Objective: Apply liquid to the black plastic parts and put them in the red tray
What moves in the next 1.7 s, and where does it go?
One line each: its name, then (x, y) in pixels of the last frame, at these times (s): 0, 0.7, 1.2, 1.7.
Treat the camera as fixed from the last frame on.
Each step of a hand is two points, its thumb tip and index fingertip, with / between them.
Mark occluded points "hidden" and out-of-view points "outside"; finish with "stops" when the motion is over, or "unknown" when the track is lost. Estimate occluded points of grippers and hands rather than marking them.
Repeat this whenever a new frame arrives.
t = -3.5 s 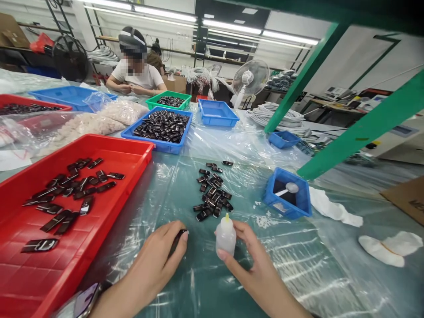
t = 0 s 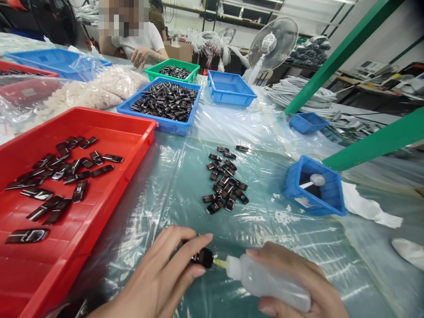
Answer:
translucent squeeze bottle with yellow nozzle: (268, 281) (269, 282) (268, 279) (258, 219)
small black plastic part: (202, 258) (203, 264) (203, 265) (180, 231)
left hand: (197, 264)/(212, 238) (200, 273)/(212, 249) (198, 272)/(212, 250) (180, 234)/(190, 221)
right hand: (256, 294)/(248, 254) (260, 291)/(250, 255) (261, 296)/(249, 258) (260, 223)/(261, 211)

